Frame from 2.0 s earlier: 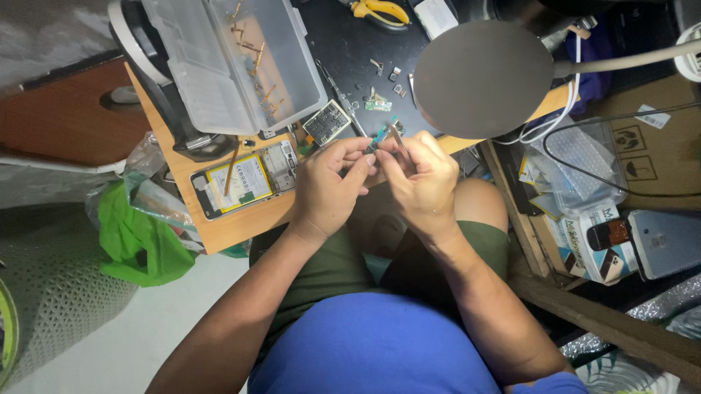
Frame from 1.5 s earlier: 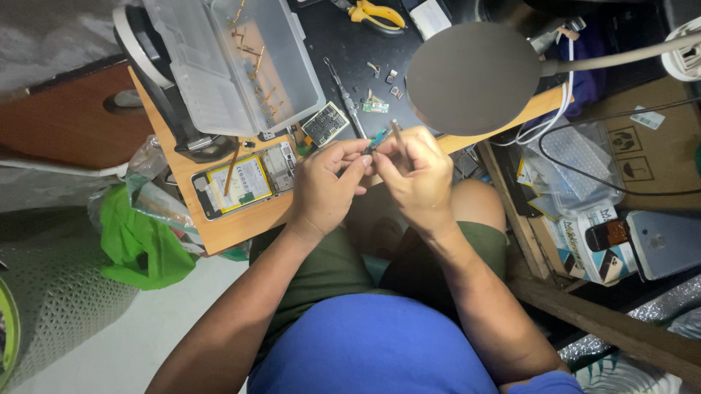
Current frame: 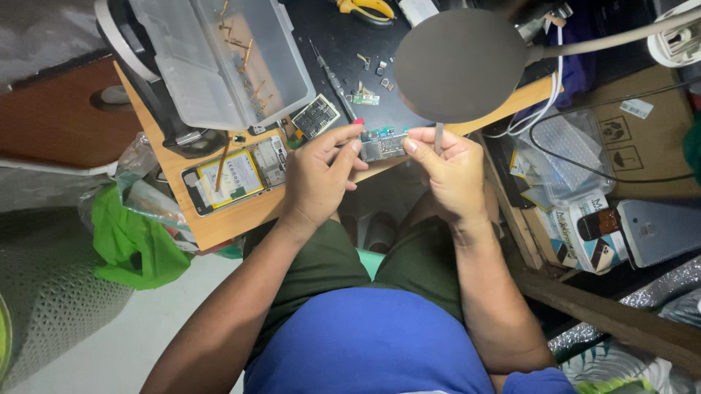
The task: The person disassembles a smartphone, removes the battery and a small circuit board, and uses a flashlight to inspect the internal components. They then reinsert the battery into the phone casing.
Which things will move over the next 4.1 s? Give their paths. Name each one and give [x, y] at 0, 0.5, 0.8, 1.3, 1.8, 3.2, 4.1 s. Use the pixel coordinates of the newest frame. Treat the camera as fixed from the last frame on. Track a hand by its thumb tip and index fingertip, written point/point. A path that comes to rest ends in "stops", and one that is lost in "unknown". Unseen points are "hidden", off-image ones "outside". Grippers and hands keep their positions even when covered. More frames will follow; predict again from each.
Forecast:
small teal circuit board: [384, 144] [386, 145] [387, 147] [386, 153] [386, 161] [385, 150] [391, 138]
metal tweezers: [438, 138] [439, 139] [413, 159] [402, 172] [403, 176] [453, 148] [440, 138]
small metal shield cover: [392, 144] [395, 145] hidden hidden hidden [409, 148] [383, 92]
left hand: [358, 142]/[363, 125] [375, 166]/[372, 116] [382, 170]/[381, 129] [385, 172]/[386, 126] [384, 170]/[391, 129] [377, 168]/[375, 124] [291, 186]/[291, 184]
right hand: [410, 142]/[407, 132] [413, 145]/[408, 137] [399, 156]/[404, 145] [397, 167]/[393, 153] [395, 173]/[392, 155] [423, 149]/[417, 142] [406, 149]/[398, 140]

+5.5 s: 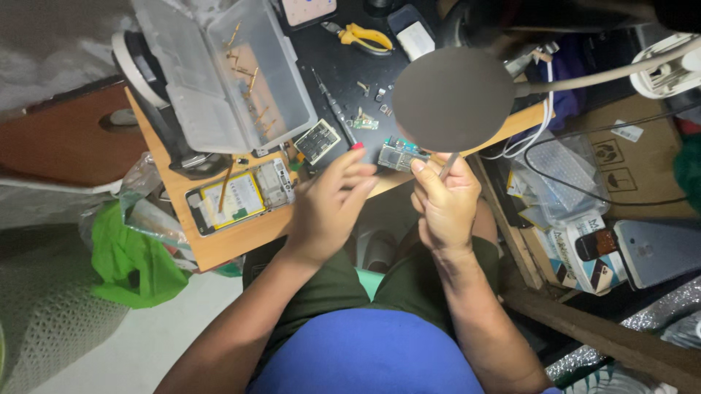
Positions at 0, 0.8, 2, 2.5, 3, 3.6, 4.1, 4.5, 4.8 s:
small teal circuit board: [402, 155] [412, 160] [402, 157] [397, 164] [385, 157] [380, 160] [377, 162] [377, 166] [394, 177]
metal tweezers: [448, 166] [442, 172] [442, 170] [439, 169] [437, 171] [560, 234] [683, 241] outside outside
left hand: [371, 181]/[364, 155] [385, 149]/[392, 130] [386, 150]/[390, 143] [381, 165]/[385, 155] [375, 163]/[379, 136] [374, 167]/[371, 147] [367, 170]/[367, 148] [370, 175]/[366, 150] [380, 180]/[380, 162]
right hand: [418, 164]/[421, 151] [416, 162]/[412, 149] [417, 164]/[410, 157] [412, 167]/[408, 154] [433, 189]/[427, 175] [535, 228]/[531, 211] outside outside [459, 245]/[474, 233]

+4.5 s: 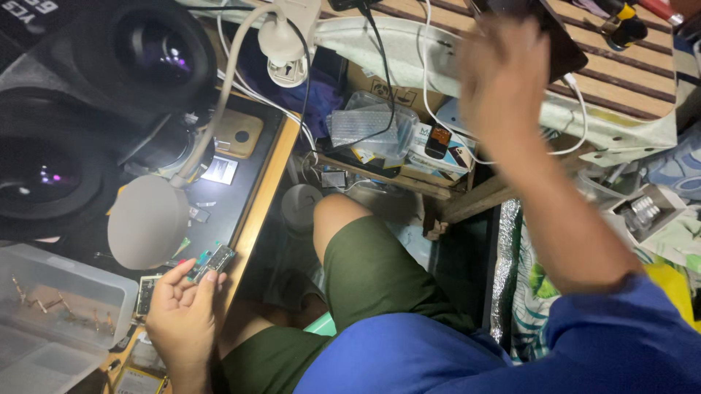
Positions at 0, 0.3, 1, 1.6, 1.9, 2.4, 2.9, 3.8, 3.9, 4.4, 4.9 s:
small teal circuit board: [212, 263] [231, 258] [223, 249] [188, 268] [179, 250] [184, 241] [155, 274] [191, 255] [191, 252] [196, 259] [187, 259]
metal tweezers: [452, 85] [497, 38] hidden hidden hidden hidden hidden hidden hidden hidden hidden
grey pen-shaped rotary tool: hidden hidden hidden hidden hidden hidden hidden hidden hidden [309, 231] [294, 279]
left hand: [211, 275]/[194, 261] [218, 273]/[210, 260] [228, 266]/[205, 244] [205, 283]/[200, 279] [206, 264]/[183, 247] [211, 250]/[204, 245] [155, 295]/[134, 289] [179, 271]/[167, 257] [180, 269]/[168, 254] [207, 270]/[170, 262] [274, 335]/[248, 339]
right hand: [478, 73]/[469, 60] [296, 271]/[292, 257] [235, 230]/[234, 237] [212, 258]/[208, 258] [196, 246]/[187, 244] [214, 235]/[211, 237] [521, 172]/[522, 166] [480, 162]/[479, 158] [472, 181]/[469, 177] [296, 246]/[288, 235] [290, 297]/[279, 299]

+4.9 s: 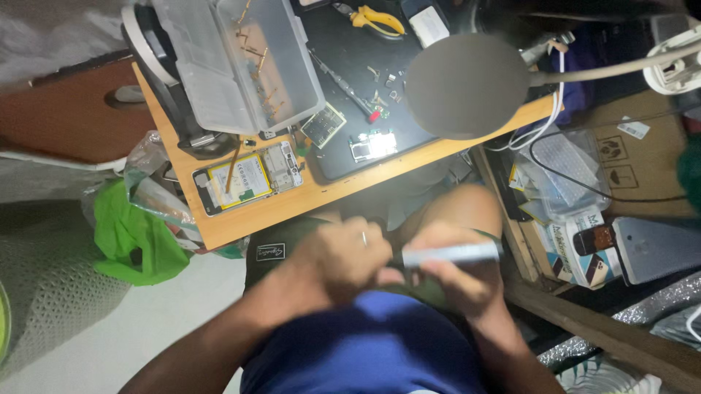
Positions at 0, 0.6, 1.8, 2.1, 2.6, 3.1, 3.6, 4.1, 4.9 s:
small teal circuit board: [373, 147] [373, 147] [373, 147] [373, 147] [373, 147] [373, 147] [373, 147] [373, 147] [355, 152]
grey pen-shaped rotary tool: [449, 255] [454, 167] [431, 154] [435, 152] [446, 149] [464, 188] [437, 200] [507, 309] hidden
left hand: [396, 281]/[374, 262] [370, 211]/[367, 180] [373, 198]/[363, 177] [373, 198]/[363, 179] [372, 200]/[364, 178] [389, 210]/[383, 183] [403, 224]/[392, 202] [366, 164]/[363, 147] [358, 171]/[354, 148]
right hand: [430, 264]/[417, 254] [421, 167]/[428, 150] [401, 152]/[404, 146] [404, 151]/[409, 142] [416, 146]/[420, 137] [436, 190]/[438, 185] [412, 205]/[405, 203] [510, 324]/[508, 308] outside

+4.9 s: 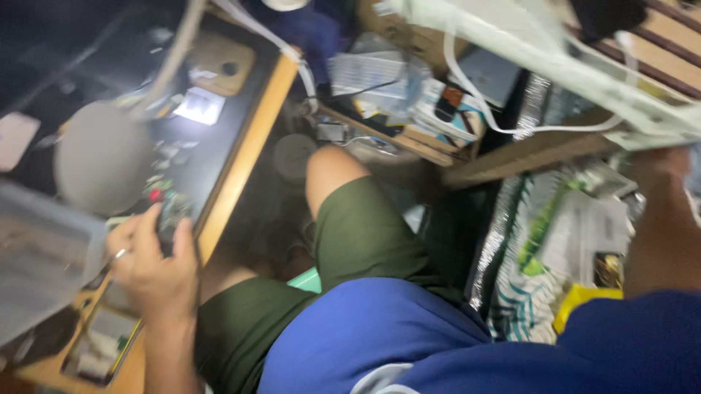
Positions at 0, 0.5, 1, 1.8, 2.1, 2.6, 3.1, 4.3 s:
small teal circuit board: [173, 214] [186, 203] [286, 268] hidden hidden hidden hidden hidden
left hand: [185, 229]/[157, 218] [193, 212]/[160, 197] [282, 276]/[258, 255] [272, 234]/[265, 224] [246, 182]/[246, 182] [238, 179]/[242, 180] [239, 184]/[245, 186] [222, 184]/[234, 185]
right hand: [627, 147]/[634, 136] [534, 245]/[528, 240] [289, 246]/[281, 241] [283, 199]/[289, 192] [278, 191]/[289, 178] [272, 195]/[286, 175] [249, 175]/[260, 167] [299, 235]/[307, 219]

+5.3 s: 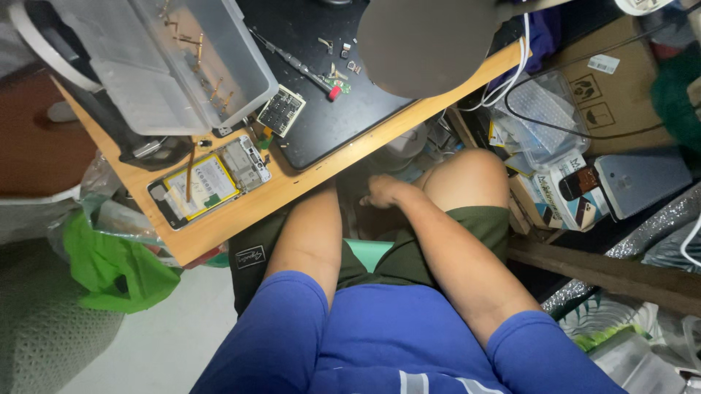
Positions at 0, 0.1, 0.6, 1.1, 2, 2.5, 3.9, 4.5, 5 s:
left hand: [338, 116]/[347, 125] [341, 119]/[349, 128] [405, 182]/[404, 191] [352, 156]/[351, 148] [336, 100]/[344, 81] [344, 107]/[342, 103] [345, 103]/[345, 102] [345, 110]/[341, 114] [326, 116]/[324, 112]
right hand: [359, 205]/[373, 189] [360, 205]/[374, 189] [389, 214]/[382, 202] [450, 107]/[453, 101] [436, 50]/[446, 42] [436, 41]/[445, 24] [469, 199]/[475, 192] [419, 195]/[423, 188] [395, 193]/[397, 188]

